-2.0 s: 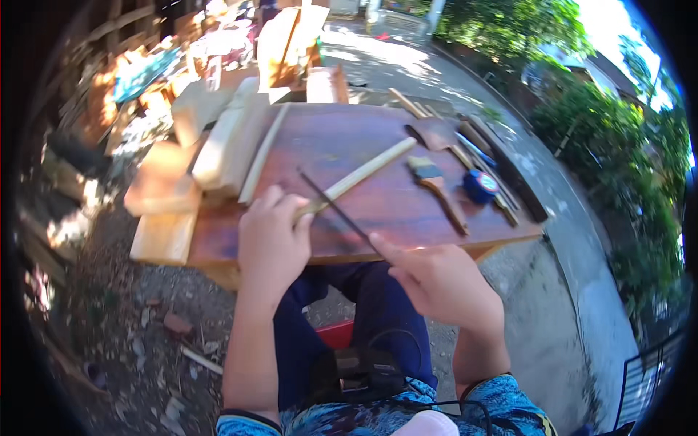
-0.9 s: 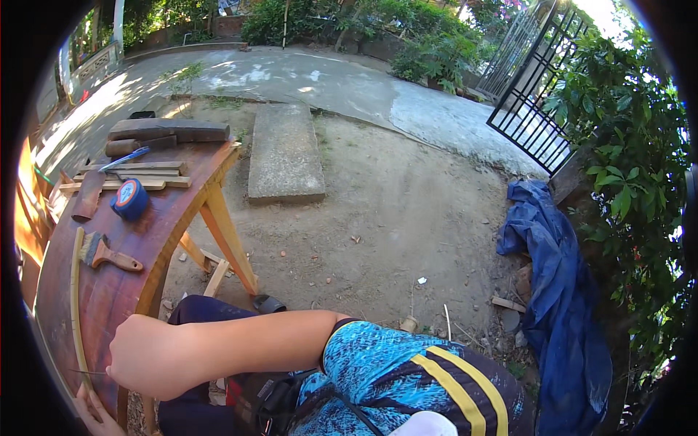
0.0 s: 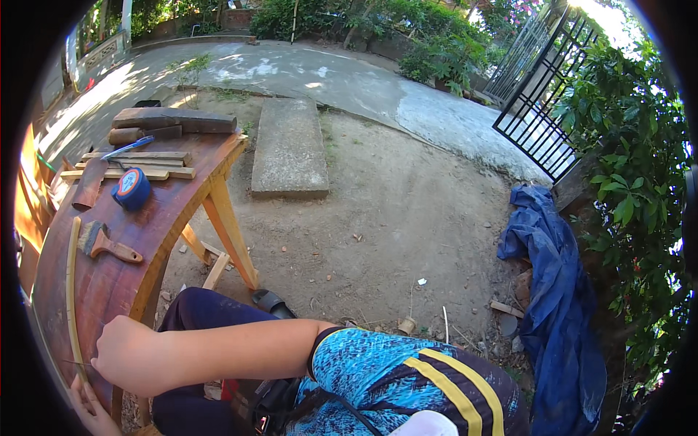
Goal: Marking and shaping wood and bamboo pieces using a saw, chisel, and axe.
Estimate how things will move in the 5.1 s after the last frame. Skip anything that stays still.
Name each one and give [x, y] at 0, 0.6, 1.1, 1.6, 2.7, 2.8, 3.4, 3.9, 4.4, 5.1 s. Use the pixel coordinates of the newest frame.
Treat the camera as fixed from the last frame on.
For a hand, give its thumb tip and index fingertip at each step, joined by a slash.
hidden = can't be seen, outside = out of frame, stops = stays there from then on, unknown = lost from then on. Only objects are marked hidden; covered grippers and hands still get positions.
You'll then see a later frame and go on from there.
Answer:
hacksaw blade: [83, 364] [92, 368] [100, 366] [92, 364] [99, 358] [93, 362] stops
marked bamboo stick: [71, 300] [71, 302] [73, 322] [71, 328] stops
left hand: [81, 383]/[76, 372] [81, 384]/[76, 374] [92, 387]/[86, 382] [93, 383]/[87, 379] stops
right hand: [140, 379]/[124, 363] [142, 382]/[125, 364] [146, 363]/[111, 353] [137, 359]/[104, 356] [133, 358]/[109, 352] [132, 353]/[103, 349] [135, 352]/[104, 348] [133, 361]/[101, 356] [133, 349]/[107, 345] [132, 359]/[98, 351]

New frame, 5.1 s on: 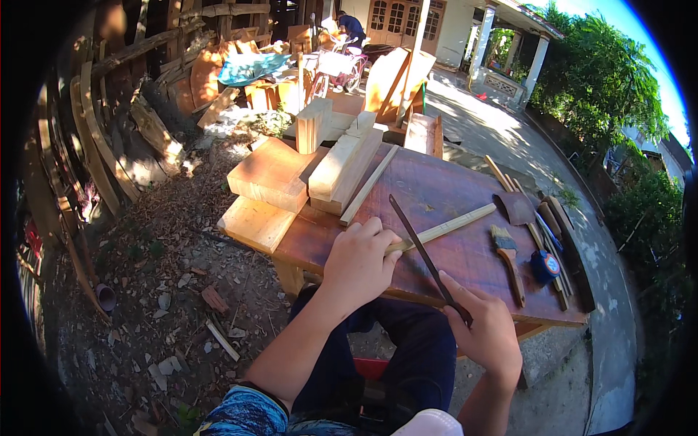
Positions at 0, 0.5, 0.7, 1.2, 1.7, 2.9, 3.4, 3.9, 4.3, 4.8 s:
hacksaw blade: [430, 265] [437, 258] [448, 243] [456, 241] [461, 237] [450, 240] stops
right hand: [451, 313]/[446, 274] [453, 314]/[451, 272] [454, 290]/[461, 247] [459, 276]/[469, 236] [454, 278]/[465, 240] [452, 286]/[459, 249] stops

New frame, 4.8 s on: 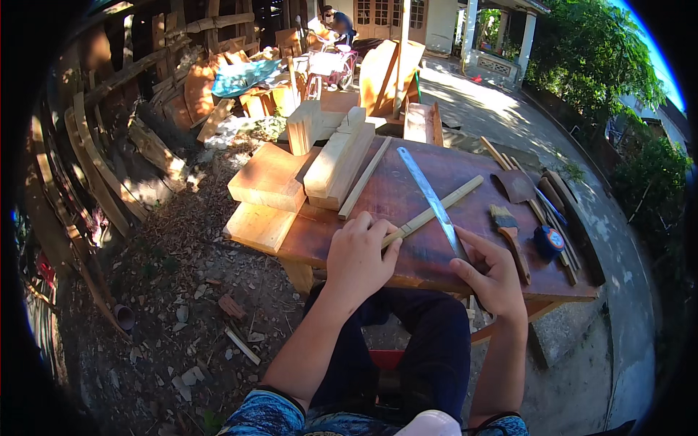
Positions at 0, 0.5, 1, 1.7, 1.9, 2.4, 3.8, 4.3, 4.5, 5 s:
hacksaw blade: [447, 226] [448, 256] [443, 262] [451, 268] [443, 257] [454, 274] [456, 269] [460, 275] [445, 263] [453, 271]
right hand: [453, 265]/[456, 232] [459, 283]/[455, 247] [467, 299]/[458, 267] [471, 302]/[460, 269] [474, 301]/[463, 268] [476, 318]/[469, 278] [482, 305]/[466, 272] stops

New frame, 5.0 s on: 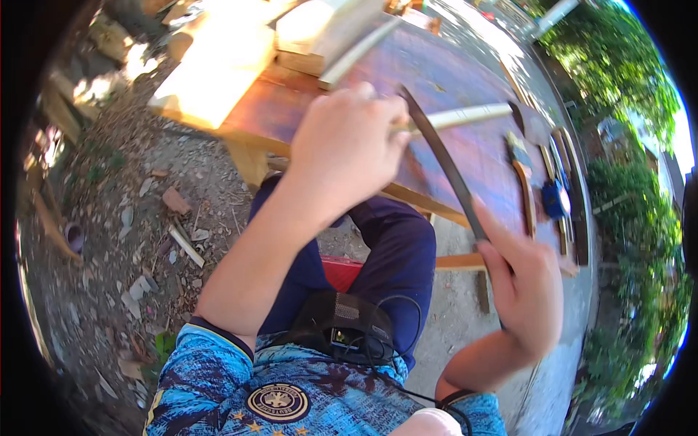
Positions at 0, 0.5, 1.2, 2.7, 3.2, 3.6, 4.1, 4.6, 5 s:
hacksaw blade: [465, 196] [454, 188] [484, 217] [468, 187] [462, 186] [467, 187] [462, 165] [454, 164] [447, 147]
right hand: [487, 250]/[477, 200] [488, 245]/[478, 189] [508, 281]/[506, 240] [491, 232]/[482, 184] [489, 236]/[476, 188] [489, 238]/[477, 191] [490, 232]/[473, 190] [487, 236]/[471, 199] [468, 210]/[456, 164]

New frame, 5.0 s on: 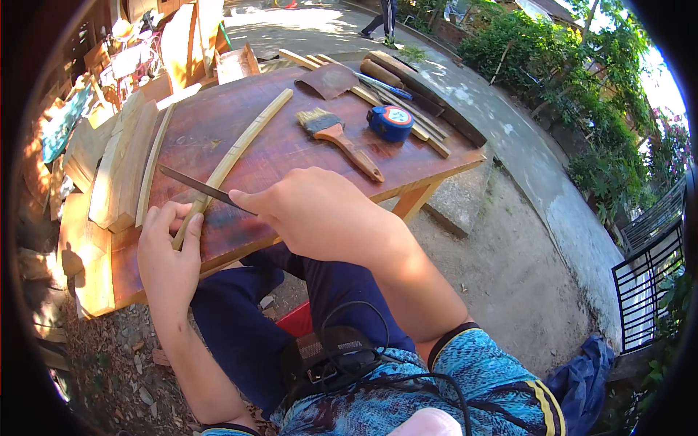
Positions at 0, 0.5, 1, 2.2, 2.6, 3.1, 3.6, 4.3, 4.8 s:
hacksaw blade: [226, 198] [218, 199] [233, 200] [234, 199] [243, 201] [244, 199] stops
right hand: [285, 222]/[246, 200] [265, 222]/[233, 201] [272, 218]/[241, 195] [282, 224]/[242, 188] [285, 226]/[246, 188] [290, 226]/[252, 188] [291, 224]/[256, 185] stops

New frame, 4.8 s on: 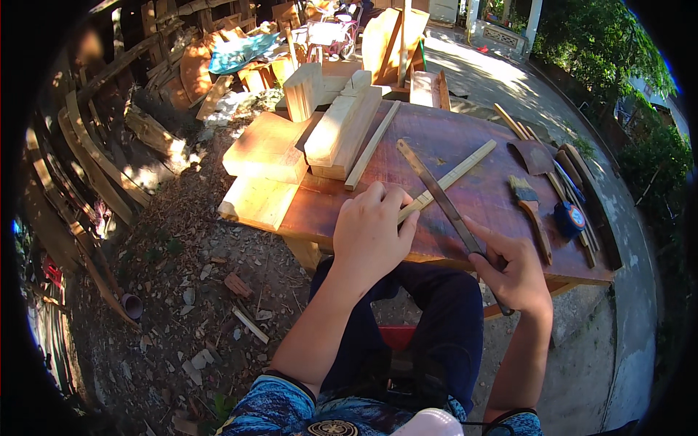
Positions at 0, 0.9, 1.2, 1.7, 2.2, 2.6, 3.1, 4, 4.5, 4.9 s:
hacksaw blade: [457, 222] [552, 118] [460, 197] [444, 223] [510, 132] [539, 80] [503, 59] [459, 216] stops
right hand: [477, 260]/[471, 217] [552, 132]/[552, 108] [490, 234]/[475, 189] [470, 254]/[457, 222] [514, 152]/[507, 127] [538, 87]/[542, 99] [504, 76]/[502, 86] [471, 239]/[463, 207] [471, 240]/[462, 210] [470, 242]/[460, 213]

